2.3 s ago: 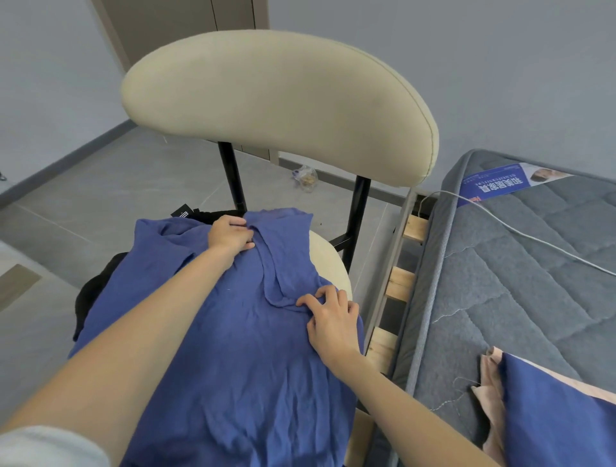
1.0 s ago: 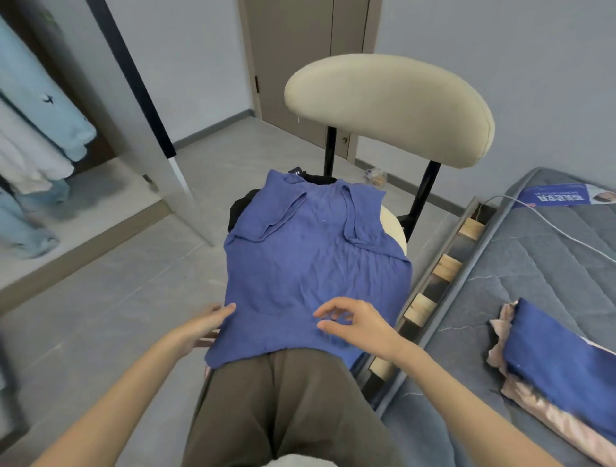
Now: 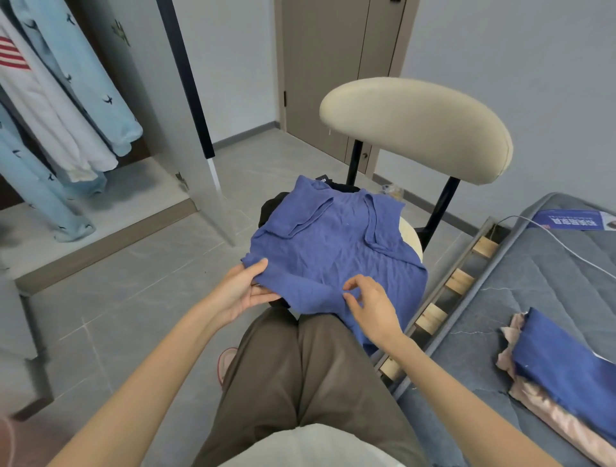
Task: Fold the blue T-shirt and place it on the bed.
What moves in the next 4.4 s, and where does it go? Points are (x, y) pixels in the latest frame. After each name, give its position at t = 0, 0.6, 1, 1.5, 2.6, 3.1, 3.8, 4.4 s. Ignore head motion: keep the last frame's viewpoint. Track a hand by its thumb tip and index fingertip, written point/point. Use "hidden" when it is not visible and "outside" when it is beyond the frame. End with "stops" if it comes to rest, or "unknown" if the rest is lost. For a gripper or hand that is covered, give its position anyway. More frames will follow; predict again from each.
blue T-shirt with leaf print: (332, 252) (341, 239) (345, 238) (342, 246) (341, 236) (341, 245) (342, 226) (340, 216)
left hand: (268, 260)/(273, 263) (293, 241)/(300, 244) (273, 206)/(283, 211) (258, 209)/(269, 209) (240, 212)/(249, 215) (241, 215)/(252, 216) (267, 177)/(273, 177) (293, 160)/(295, 163)
right hand: (345, 292)/(346, 291) (311, 279)/(323, 272) (373, 280)/(370, 272) (406, 308)/(406, 292) (393, 268)/(390, 264) (401, 280)/(418, 288) (409, 203)/(413, 208) (404, 179)/(406, 183)

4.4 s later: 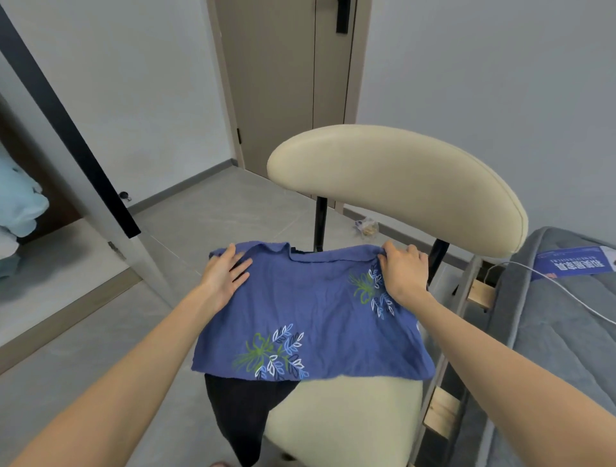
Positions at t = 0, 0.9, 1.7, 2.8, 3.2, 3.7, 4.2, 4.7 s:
blue T-shirt with leaf print: (310, 313) (311, 316) (309, 317) (318, 366) stops
left hand: (236, 245)/(241, 244) (286, 325)/(272, 294) (271, 376)/(265, 321) (226, 447)/(259, 390) (276, 424)/(269, 384) (296, 324)/(299, 297) (269, 317)/(262, 310) (249, 344)/(266, 325)
right hand: (385, 252)/(389, 253) (350, 290)/(359, 268) (368, 376)/(354, 332) (439, 448)/(418, 414) outside/(365, 410) (369, 353)/(357, 336) (398, 341)/(401, 319) (405, 353)/(399, 345)

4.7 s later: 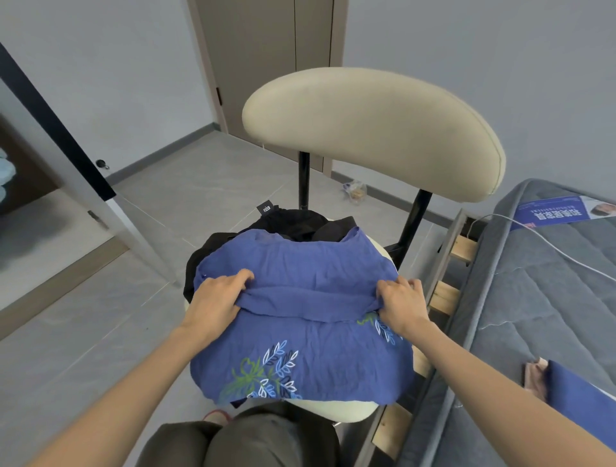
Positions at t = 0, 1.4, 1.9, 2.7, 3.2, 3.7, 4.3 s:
blue T-shirt with leaf print: (303, 318) (303, 318) (306, 316) (306, 310) (304, 303) stops
left hand: (232, 296)/(248, 279) (251, 262)/(245, 256) (243, 269)/(245, 266) (226, 246)/(230, 248) (234, 231)/(235, 223) (266, 262)/(270, 239) (260, 357)/(276, 315)
right hand: (385, 300)/(380, 293) (378, 266)/(376, 266) (389, 256)/(386, 254) (399, 245)/(391, 245) (373, 228)/(378, 222) (340, 278)/(333, 263) (358, 364)/(341, 323)

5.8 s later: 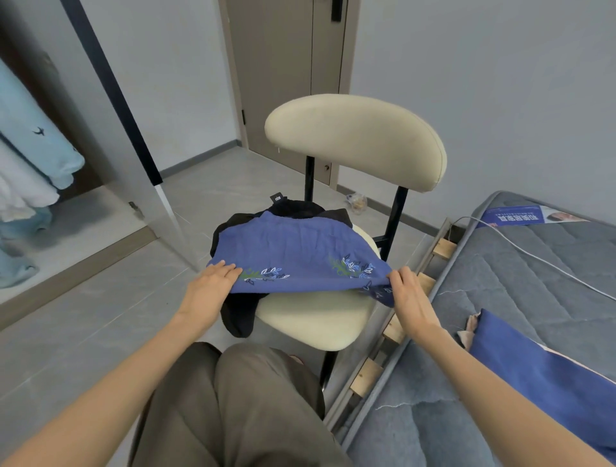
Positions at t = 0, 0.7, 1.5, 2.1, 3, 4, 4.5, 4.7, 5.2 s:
blue T-shirt with leaf print: (300, 258) (303, 269) (302, 261) (304, 261) (305, 259) (300, 262) (312, 249) (323, 258) (331, 266)
left hand: (219, 282)/(240, 257) (212, 262)/(221, 263) (235, 216)/(232, 220) (302, 263)/(302, 244) (298, 260)/(298, 240) (310, 239)/(307, 240) (316, 214)/(311, 220) (317, 208)/(314, 213) (311, 244)/(315, 215)
right hand: (402, 301)/(391, 287) (395, 278)/(384, 277) (377, 251)/(377, 249) (384, 285)/(394, 285) (377, 281)/(372, 273) (305, 291)/(300, 280) (351, 261)/(339, 252) (368, 251)/(356, 240) (364, 247)/(362, 228)

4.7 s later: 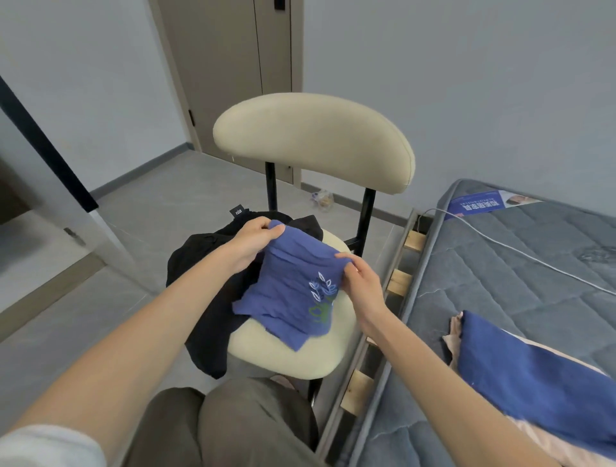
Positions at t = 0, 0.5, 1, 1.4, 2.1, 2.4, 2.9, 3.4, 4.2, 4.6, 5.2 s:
blue T-shirt with leaf print: (296, 284) (307, 287) (300, 288) (305, 333) (299, 325) (296, 328) (297, 333) (298, 314) (298, 312) (338, 291) (525, 341)
left hand: (283, 227)/(281, 233) (281, 272)/(282, 237) (269, 250)/(263, 260) (271, 264)/(268, 269) (268, 264)/(268, 249) (297, 278)/(295, 262) (300, 296)/(296, 265) (272, 307)/(250, 298) (270, 290)/(260, 293) (305, 278)/(294, 266) (505, 318)/(490, 292)
right hand: (345, 269)/(331, 260) (341, 268)/(337, 246) (337, 263)/(335, 268) (334, 270)/(336, 276) (325, 276)/(331, 274) (329, 309)/(332, 320) (321, 327)/(332, 324) (328, 284)/(336, 265) (331, 293)/(336, 292) (379, 273)/(380, 269) outside

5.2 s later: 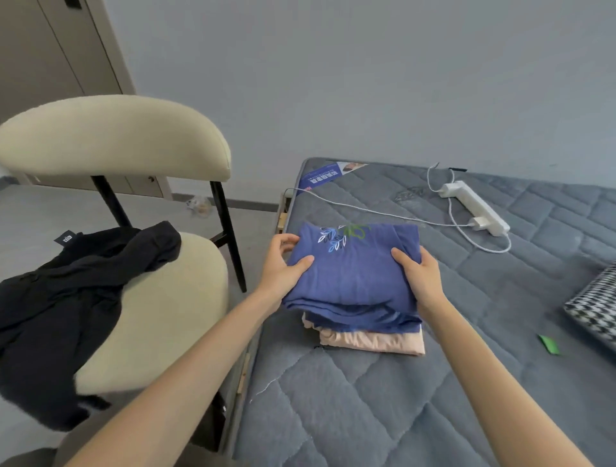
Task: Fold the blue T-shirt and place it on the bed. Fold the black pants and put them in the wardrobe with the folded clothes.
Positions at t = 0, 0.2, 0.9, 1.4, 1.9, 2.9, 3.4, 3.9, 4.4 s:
blue T-shirt with leaf print: (356, 272) (372, 283) (360, 313) (358, 317) (353, 289) (353, 289) (353, 289) (353, 289) hidden
black pants: (67, 299) (67, 299) (67, 299) (67, 299) (67, 299) (80, 312) (80, 316) (99, 316) (99, 309)
left hand: (312, 256)/(299, 240) (337, 270)/(330, 253) (353, 293)/(349, 269) (350, 301)/(346, 277) (296, 273)/(293, 252) (34, 342)/(12, 327) outside (40, 297)/(66, 265) (8, 308)/(5, 308)
right hand: (392, 251)/(391, 249) (416, 267)/(417, 265) (377, 292)/(377, 271) (373, 297)/(374, 276) (340, 258)/(334, 239) (85, 281)/(77, 263) (79, 290)/(72, 292) (108, 289)/(99, 279) (125, 270)/(137, 257)

